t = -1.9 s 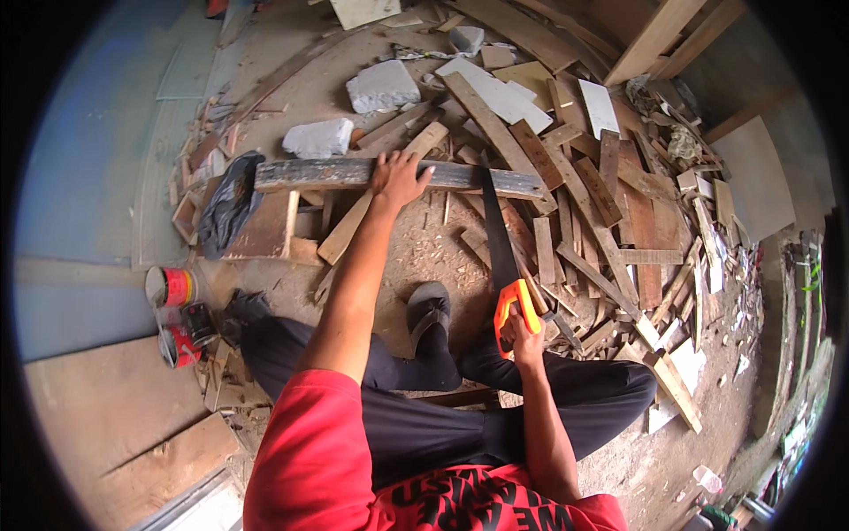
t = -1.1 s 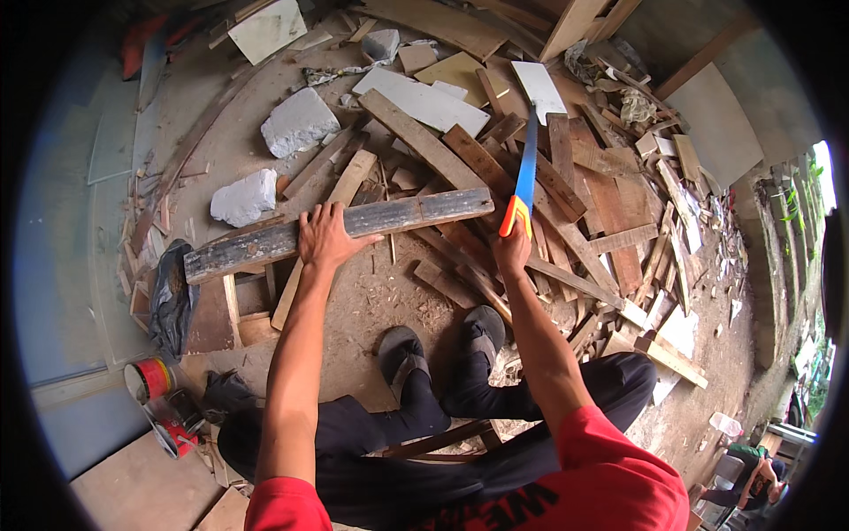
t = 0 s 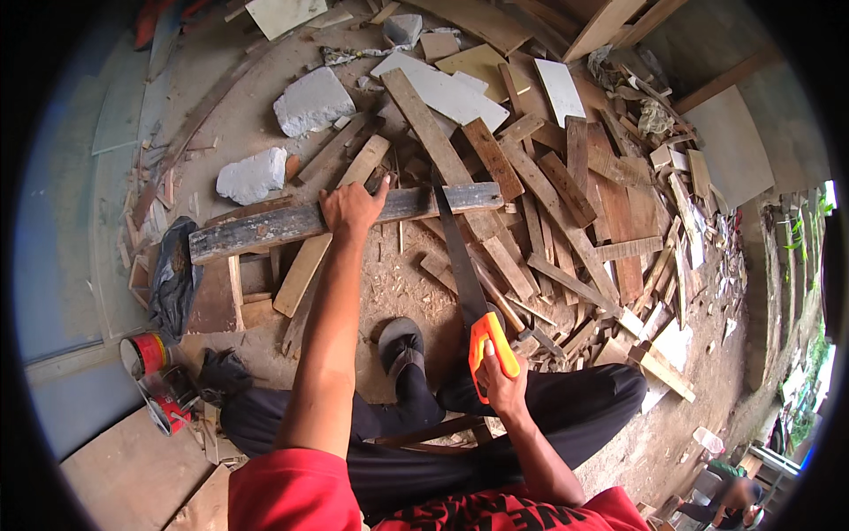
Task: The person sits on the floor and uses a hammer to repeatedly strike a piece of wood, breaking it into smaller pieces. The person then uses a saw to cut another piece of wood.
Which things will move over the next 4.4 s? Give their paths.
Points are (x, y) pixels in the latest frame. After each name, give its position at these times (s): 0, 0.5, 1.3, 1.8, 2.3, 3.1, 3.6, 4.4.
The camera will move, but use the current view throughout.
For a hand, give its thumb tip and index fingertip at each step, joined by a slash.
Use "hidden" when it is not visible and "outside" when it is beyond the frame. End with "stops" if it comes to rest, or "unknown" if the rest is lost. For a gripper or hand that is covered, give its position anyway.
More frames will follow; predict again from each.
hand saw with orange handle: (471, 295) (482, 312) (475, 309) (466, 275) (470, 281) (458, 220) (453, 226) (458, 200)
left hand: (389, 181)/(360, 201) (380, 181)/(358, 200) (375, 184)/(358, 201) (377, 190)/(361, 207) (377, 191)/(358, 207) (375, 188)/(356, 204) (371, 188)/(351, 204) (378, 187)/(360, 204)
right hand: (488, 346)/(487, 365) (500, 365)/(495, 386) (489, 357)/(487, 372) (485, 326)/(482, 331) (492, 332)/(488, 340) (462, 266)/(462, 278) (458, 273)/(462, 284) (472, 253)/(469, 260)

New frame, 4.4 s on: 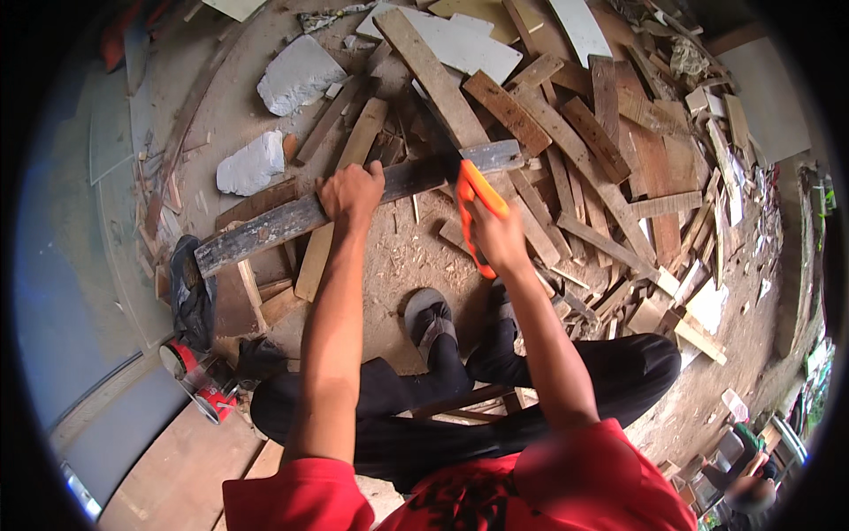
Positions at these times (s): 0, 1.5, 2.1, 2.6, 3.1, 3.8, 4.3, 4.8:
hand saw with orange handle: (460, 169) (435, 178) (439, 169) (438, 171) (449, 179) (467, 223) (477, 230) (478, 240)
dark grey weathered plank: (356, 192) (339, 182) (328, 200) (339, 190) (341, 193) (335, 197) stops
left hand: (372, 163)/(357, 182) (347, 148)/(334, 169) (392, 189)/(375, 146) (408, 150)/(383, 157) (396, 144)/(383, 164) (383, 146)/(376, 166) (387, 147)/(381, 168) (381, 154)/(381, 171)
right hand: (483, 227)/(480, 234) (438, 218)/(444, 223) (475, 215)/(474, 237) (448, 226)/(456, 241) (461, 224)/(462, 235) (490, 269)/(485, 277) (506, 284)/(496, 275) (506, 299)/(496, 295)

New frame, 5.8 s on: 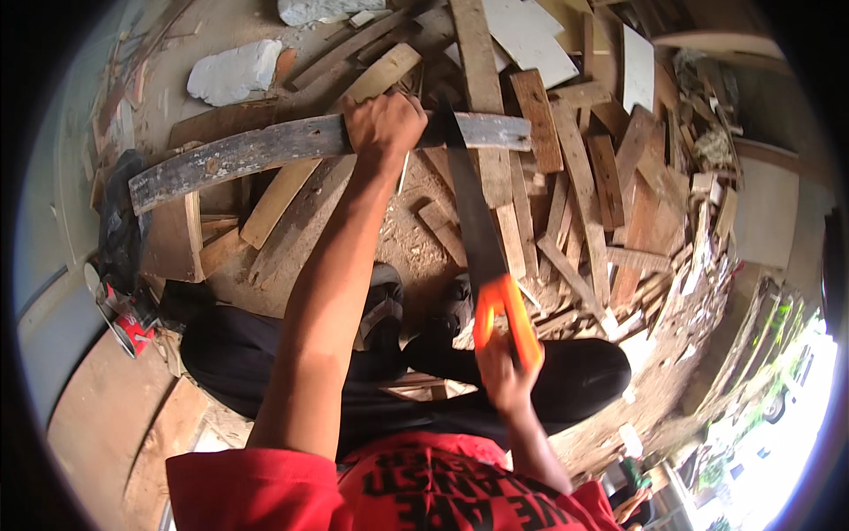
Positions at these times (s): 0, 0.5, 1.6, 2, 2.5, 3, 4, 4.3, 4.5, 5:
hand saw with orange handle: (487, 259) (487, 275) (486, 214) (489, 282) (485, 289) (479, 299) (475, 294) (470, 161) (475, 153) (474, 150)
dark grey weathered plank: (329, 135) (333, 133) (351, 130) (353, 130) (355, 132) (351, 129) (349, 132) (347, 130) (344, 126) (338, 124)
left hand: (405, 99)/(394, 118) (410, 97)/(400, 120) (403, 97)/(386, 116) (400, 95)/(386, 112) (400, 97)/(383, 116) (399, 93)/(384, 113) (409, 100)/(389, 118) (411, 99)/(390, 114) (410, 92)/(391, 106) (427, 116)/(409, 108)
right hand: (500, 330)/(490, 320) (493, 355)/(495, 320) (482, 277)/(477, 268) (492, 352)/(483, 350) (481, 366)/(477, 352) (480, 372)/(476, 370) (480, 370)/(478, 351) (464, 226)/(460, 222) (467, 218)/(464, 225) (467, 204)/(465, 216)

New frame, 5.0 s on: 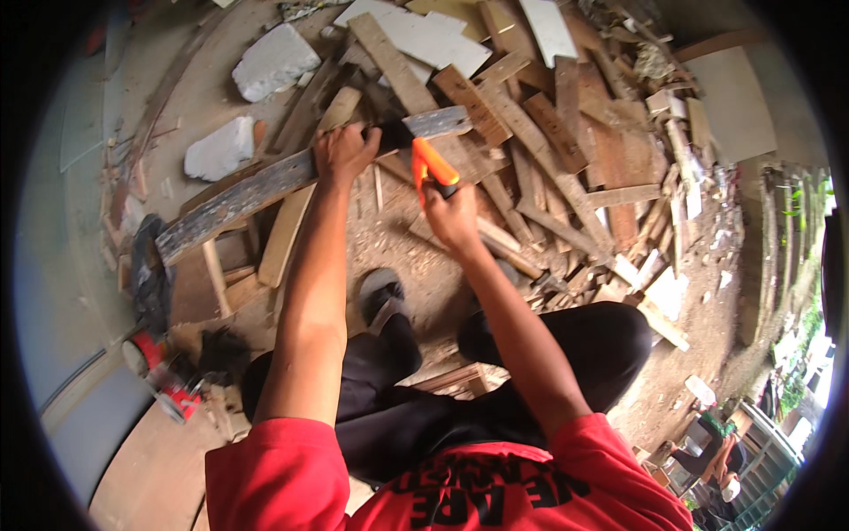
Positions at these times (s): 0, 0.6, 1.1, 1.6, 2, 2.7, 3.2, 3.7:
hand saw with orange handle: (415, 143) (433, 212) (427, 180) (423, 165) (418, 145) (399, 114) (433, 199) (428, 192)
left hand: (377, 135)/(364, 136) (351, 156)/(356, 128) (350, 154)/(358, 131) (353, 154)/(359, 131) (358, 152)/(365, 127) (376, 137)/(356, 125) (364, 124)/(353, 142) (367, 124)/(353, 146)
right hand: (426, 187)/(430, 198) (443, 264)/(447, 274) (441, 233)/(440, 237) (436, 210)/(433, 217) (419, 185)/(424, 199) (405, 151)/(405, 158) (446, 253)/(449, 263) (441, 241)/(442, 249)

